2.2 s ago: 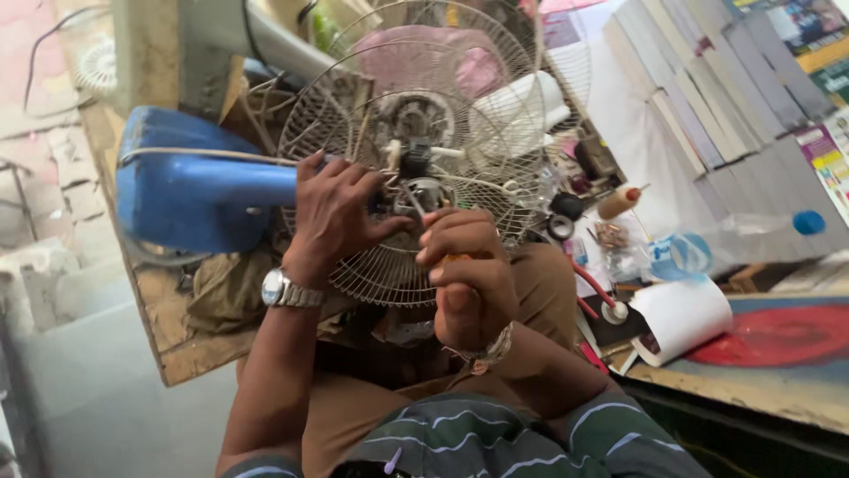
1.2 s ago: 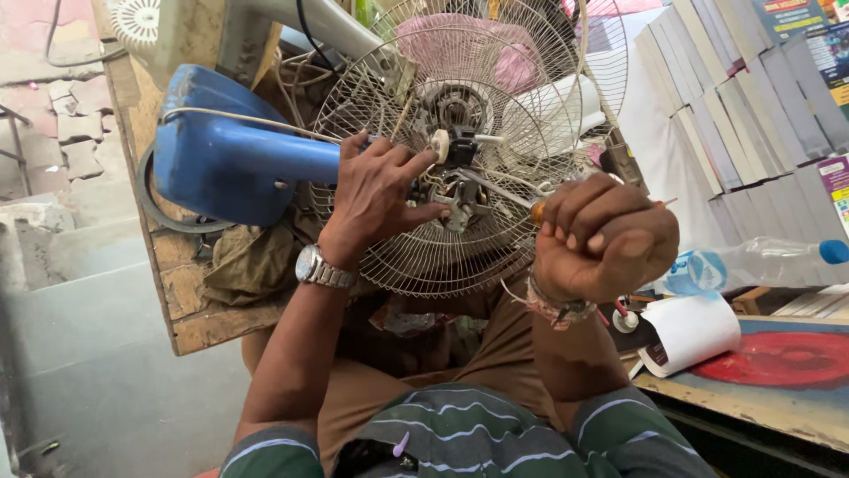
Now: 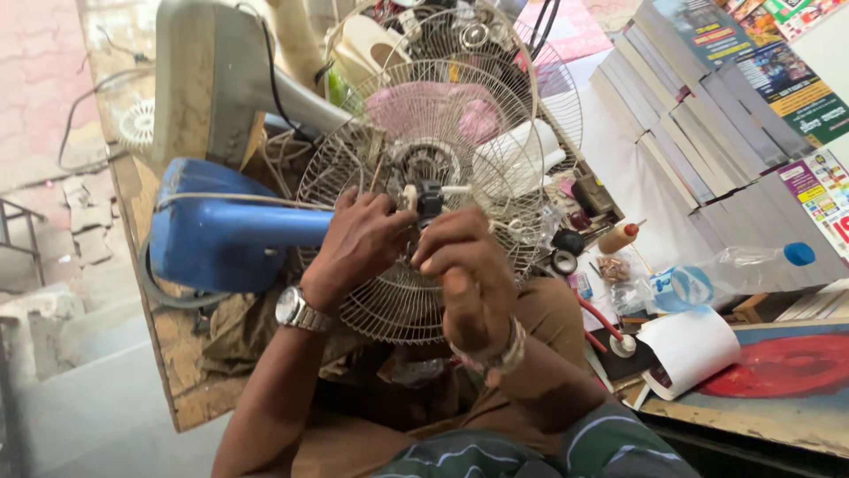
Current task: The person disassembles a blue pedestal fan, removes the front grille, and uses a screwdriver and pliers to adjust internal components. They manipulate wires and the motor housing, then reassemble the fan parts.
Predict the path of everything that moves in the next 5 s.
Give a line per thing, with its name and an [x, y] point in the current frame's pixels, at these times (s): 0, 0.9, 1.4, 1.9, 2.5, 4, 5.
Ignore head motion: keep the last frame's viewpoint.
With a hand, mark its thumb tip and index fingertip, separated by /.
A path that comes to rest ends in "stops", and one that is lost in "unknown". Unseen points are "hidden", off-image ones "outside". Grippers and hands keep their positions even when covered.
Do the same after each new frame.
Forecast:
orange-handled screwdriver: [424, 247] [449, 245] [453, 273] [449, 291] [436, 276] [449, 256] [432, 237]
right hand: [458, 279]/[439, 271] [452, 312]/[449, 312] [407, 281]/[408, 286] [390, 291]/[384, 291] [412, 274]/[410, 271] [418, 241]/[413, 238] [400, 251]/[393, 242]

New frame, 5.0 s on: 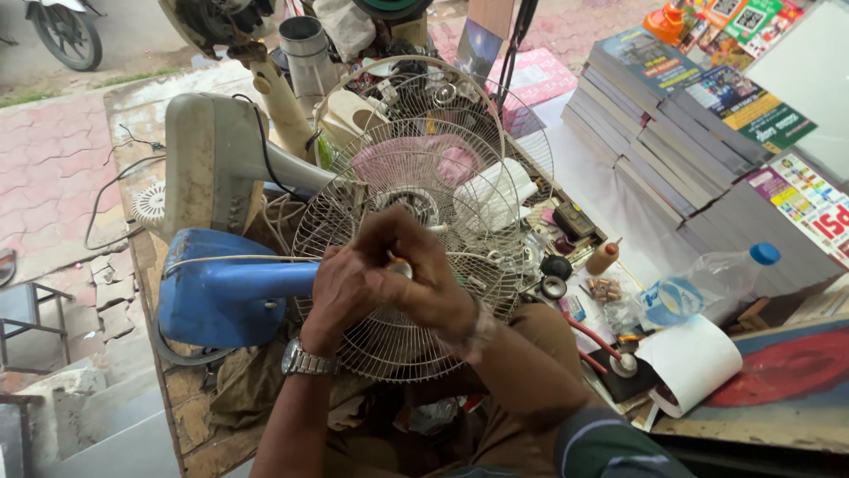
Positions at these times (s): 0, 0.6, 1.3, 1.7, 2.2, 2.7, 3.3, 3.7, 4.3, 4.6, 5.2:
orange-handled screwdriver: [398, 268] [394, 300] [388, 292] [386, 300] [389, 291] [397, 268] [389, 304] [378, 303] [383, 289] [387, 302] [381, 280]
right hand: [370, 281]/[365, 275] [360, 301]/[360, 283] [357, 289]/[363, 263] [359, 299]/[362, 281] [357, 296]/[363, 281] [379, 265]/[375, 254] [357, 307]/[355, 291] [355, 297]/[359, 283] [356, 280]/[344, 272] [352, 301]/[347, 284] [359, 276]/[353, 250]

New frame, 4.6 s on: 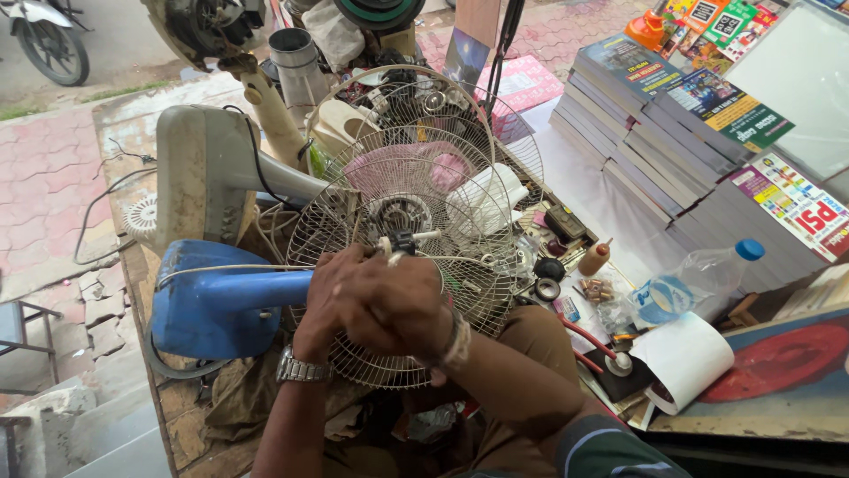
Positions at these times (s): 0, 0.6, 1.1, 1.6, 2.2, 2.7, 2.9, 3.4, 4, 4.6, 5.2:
orange-handled screwdriver: [378, 305] [372, 284] [378, 290] [373, 305] [398, 260] [431, 264] [419, 264] [401, 262] [412, 271] [458, 258] [502, 234]
left hand: [382, 284]/[374, 272] [376, 278]/[370, 262] [384, 284]/[376, 265] [386, 283]/[376, 269] [397, 278]/[398, 264] [401, 279]/[398, 267] [405, 283]/[391, 268] [400, 277]/[393, 265] [399, 282]/[397, 267] [392, 273]/[395, 262] [394, 270]/[383, 269]
right hand: [344, 305]/[338, 289] [350, 281]/[343, 255] [351, 296]/[348, 271] [347, 305]/[348, 279] [390, 266]/[390, 250] [407, 259]/[404, 247] [393, 253]/[385, 252] [388, 272]/[386, 252] [386, 258]/[385, 238] [487, 238]/[480, 231] [485, 261]/[476, 236]

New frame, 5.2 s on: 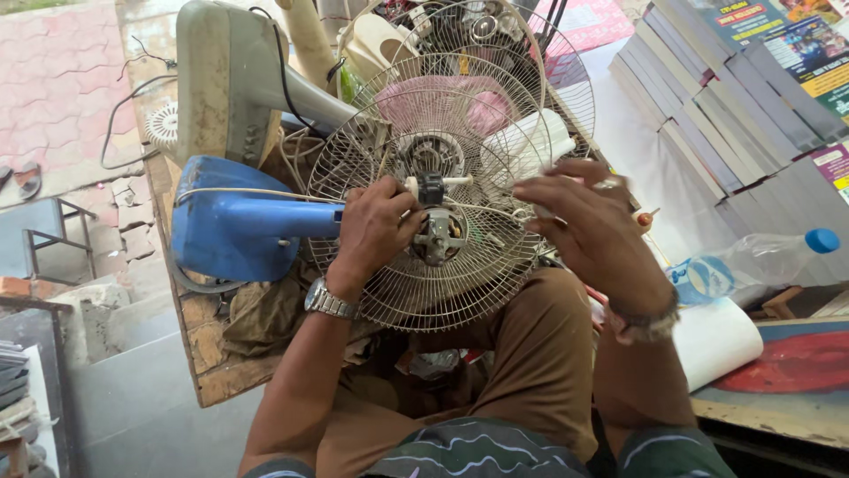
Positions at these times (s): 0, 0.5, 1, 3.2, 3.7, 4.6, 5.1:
orange-handled screwdriver: [557, 190] [526, 156] [512, 161] [486, 207] stops
left hand: [425, 215]/[414, 212] [424, 216]/[407, 216] [428, 216]/[409, 216] [428, 222]/[413, 219] [434, 229]/[419, 226] [438, 236]/[427, 235] [441, 231]/[423, 235]
right hand: [533, 219]/[529, 190] [543, 176]/[573, 155] [513, 174]/[542, 145] [788, 373]/outside [588, 230]/[657, 176] [522, 243]/[541, 225] [507, 246]/[516, 232]

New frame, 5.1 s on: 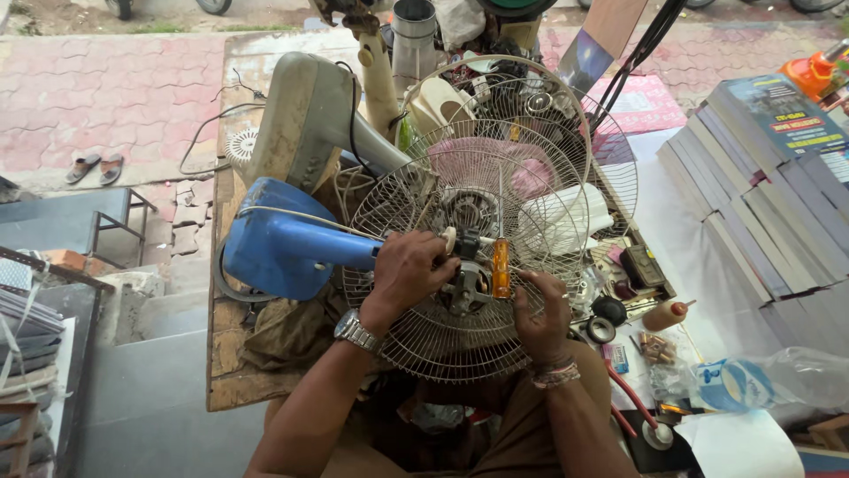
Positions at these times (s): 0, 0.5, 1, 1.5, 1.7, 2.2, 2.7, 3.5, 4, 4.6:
right hand: [519, 289]/[529, 276] [515, 287]/[522, 273] [512, 289]/[518, 276] [512, 288]/[517, 278] [511, 287]/[515, 279] stops

